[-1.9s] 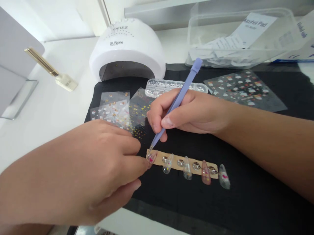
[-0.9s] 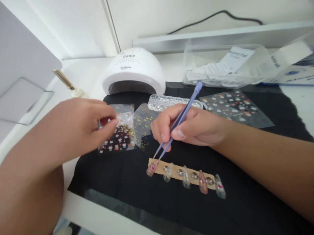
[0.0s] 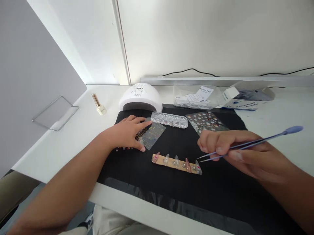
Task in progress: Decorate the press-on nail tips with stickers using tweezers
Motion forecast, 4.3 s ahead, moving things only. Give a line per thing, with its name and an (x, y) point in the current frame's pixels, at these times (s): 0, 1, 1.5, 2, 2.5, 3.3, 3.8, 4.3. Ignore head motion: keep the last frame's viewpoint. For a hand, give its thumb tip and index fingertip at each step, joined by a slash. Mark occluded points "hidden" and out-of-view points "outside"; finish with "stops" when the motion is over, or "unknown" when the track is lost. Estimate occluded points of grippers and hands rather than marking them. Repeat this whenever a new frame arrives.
purple tweezers: (250, 144) outside hidden (291, 204) (276, 206) (274, 208) (273, 206) (273, 205)
clear sticker sheet with yellow and colorful hearts: (152, 134) (188, 133) (210, 141) (212, 151) (214, 153) (210, 154) stops
left hand: (143, 148)/(151, 121) (162, 123)/(166, 123) (184, 153)/(200, 147) (192, 172)/(210, 158) (189, 172)/(211, 169) (188, 170)/(203, 171) (187, 171)/(202, 172) (188, 174)/(202, 172)
right hand: (231, 150)/(219, 157) outside/(292, 182) outside/(304, 220) (243, 192)/(239, 189) (252, 200)/(238, 213) (258, 208)/(239, 234) (262, 213)/(241, 209) (250, 202)/(238, 202)

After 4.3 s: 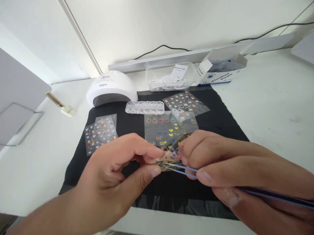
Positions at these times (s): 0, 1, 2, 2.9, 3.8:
tan holder strip with nail tips: (158, 157) (158, 157) (158, 157) (158, 157) (149, 171)
clear sticker sheet with yellow and colorful hearts: (171, 136) (167, 135) (167, 135) (119, 117) (119, 118)
left hand: (154, 163)/(163, 159) (154, 163)/(163, 163) (155, 166)/(166, 165) (108, 121)/(105, 113) (142, 194)/(145, 151)
right hand: (214, 187)/(196, 194) (204, 178)/(193, 185) (200, 177)/(193, 189) unknown

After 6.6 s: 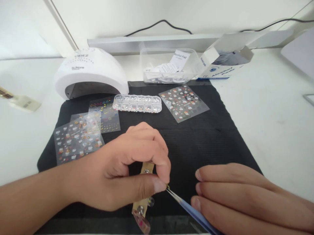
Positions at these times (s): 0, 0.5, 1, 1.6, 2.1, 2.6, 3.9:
left hand: (167, 180)/(158, 191) (170, 190)/(161, 202) unknown

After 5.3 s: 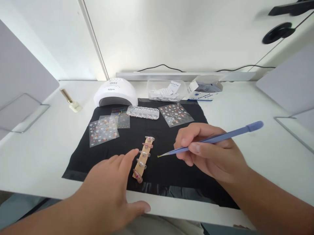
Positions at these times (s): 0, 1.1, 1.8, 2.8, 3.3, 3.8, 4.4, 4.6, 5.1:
purple tweezers: (212, 140) (195, 133) (185, 128) (187, 127) (187, 128) (187, 128) (187, 128) (187, 128) (187, 124)
tan holder strip with nail tips: (143, 159) (146, 145) (152, 145) (153, 144) (153, 144) (153, 144) (152, 145) (152, 146) (146, 147)
left hand: (135, 192)/(136, 151) (153, 152)/(151, 142) (153, 144)/(151, 146) (149, 148)/(151, 157) (151, 150)/(152, 154) (151, 150)/(152, 154) (152, 152)/(153, 152) (151, 152)/(153, 151) (150, 150)/(158, 150)
right hand: (183, 145)/(185, 146) (173, 138)/(175, 140) (166, 134)/(170, 137) (167, 137)/(169, 139) (168, 138)/(168, 138) (168, 138)/(168, 138) (168, 138)/(167, 138) (169, 137)/(169, 136) (175, 128)/(178, 128)

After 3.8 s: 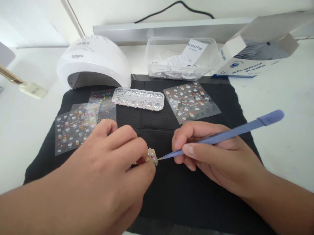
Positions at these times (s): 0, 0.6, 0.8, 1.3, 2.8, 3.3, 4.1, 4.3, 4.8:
purple tweezers: (222, 136) (223, 137) (223, 136) (228, 128) (236, 127) (238, 127) (226, 131) (228, 132) (219, 129)
tan holder strip with nail tips: (149, 155) (148, 155) (148, 155) (137, 156) (137, 152) (127, 156) stops
left hand: (143, 172)/(146, 174) (144, 175)/(148, 170) (144, 173)/(148, 169) (143, 169)/(156, 165) (147, 155)/(157, 165) (126, 141)/(144, 145) (89, 96)/(83, 107) (66, 103)/(53, 110) (94, 164)/(105, 152)
right hand: (177, 149)/(176, 151) (176, 149)/(175, 151) (178, 148)/(179, 148) (195, 133)/(201, 135) (203, 132)/(207, 133) (207, 129)/(213, 133) (197, 133)/(196, 134) (195, 131)/(194, 134) (192, 131)/(190, 136)

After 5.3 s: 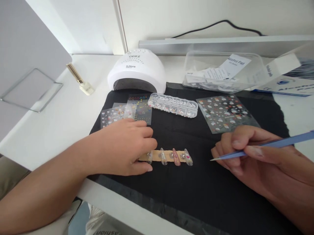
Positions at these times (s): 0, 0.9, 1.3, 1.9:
purple tweezers: (267, 146) (285, 143) (302, 144) hidden
left hand: (149, 165)/(139, 156) (135, 125)/(137, 97) (142, 124)/(143, 95) (143, 122)/(143, 96)
right hand: (243, 142)/(238, 147) (259, 141)/(246, 147) (264, 138)/(250, 148) (220, 117)/(209, 123)

